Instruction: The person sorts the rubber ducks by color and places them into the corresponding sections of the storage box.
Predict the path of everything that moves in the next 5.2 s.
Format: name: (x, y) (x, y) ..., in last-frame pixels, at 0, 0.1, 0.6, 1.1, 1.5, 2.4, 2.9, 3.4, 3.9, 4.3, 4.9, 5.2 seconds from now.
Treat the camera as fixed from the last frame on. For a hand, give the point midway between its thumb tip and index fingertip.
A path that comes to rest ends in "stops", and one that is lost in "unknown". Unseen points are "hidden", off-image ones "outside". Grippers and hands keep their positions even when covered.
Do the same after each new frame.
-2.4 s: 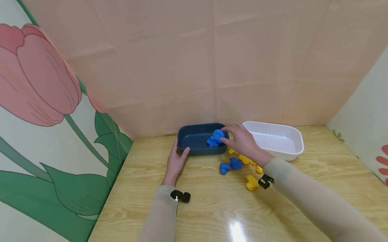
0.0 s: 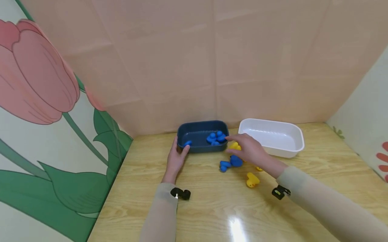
blue rubber duck: (236, 161) (236, 161) (236, 161) (236, 161) (236, 161) (236, 160) (235, 159) (232, 151) (225, 143) (217, 138) (211, 135) (208, 135)
right hand: (233, 145) (235, 147) (240, 156) (240, 160) (240, 161) (241, 160) (240, 158) (238, 151) (231, 144) (223, 137) (215, 135) (212, 135)

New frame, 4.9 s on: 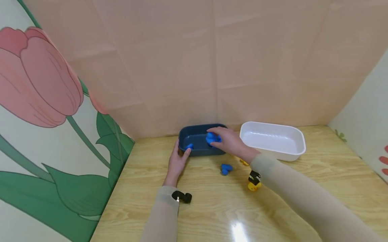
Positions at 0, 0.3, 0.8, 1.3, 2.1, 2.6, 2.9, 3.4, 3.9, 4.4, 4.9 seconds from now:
blue rubber duck: (212, 138) (209, 138) (208, 137) (197, 147) stops
right hand: (216, 138) (213, 138) (211, 137) (213, 137) (219, 143) (224, 151) (226, 154) (230, 163) (231, 166) stops

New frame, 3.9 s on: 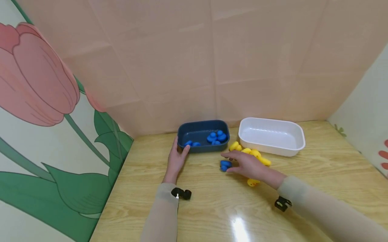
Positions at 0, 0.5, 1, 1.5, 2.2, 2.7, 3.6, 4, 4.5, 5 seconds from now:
blue rubber duck: (225, 165) (225, 165) (226, 165) (225, 165) (223, 152) (218, 142) (210, 136) (207, 138) (205, 141) (205, 141)
right hand: (231, 163) (232, 164) (232, 163) (233, 163) (231, 151) (226, 142) (217, 134) (216, 133) (220, 132) (227, 130)

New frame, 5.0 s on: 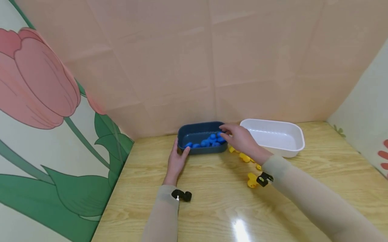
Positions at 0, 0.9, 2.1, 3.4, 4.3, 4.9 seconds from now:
left hand: (189, 142) (189, 142) (189, 143) (215, 138) (246, 150) (245, 148)
right hand: (227, 131) (249, 134) (288, 136) (307, 136) stops

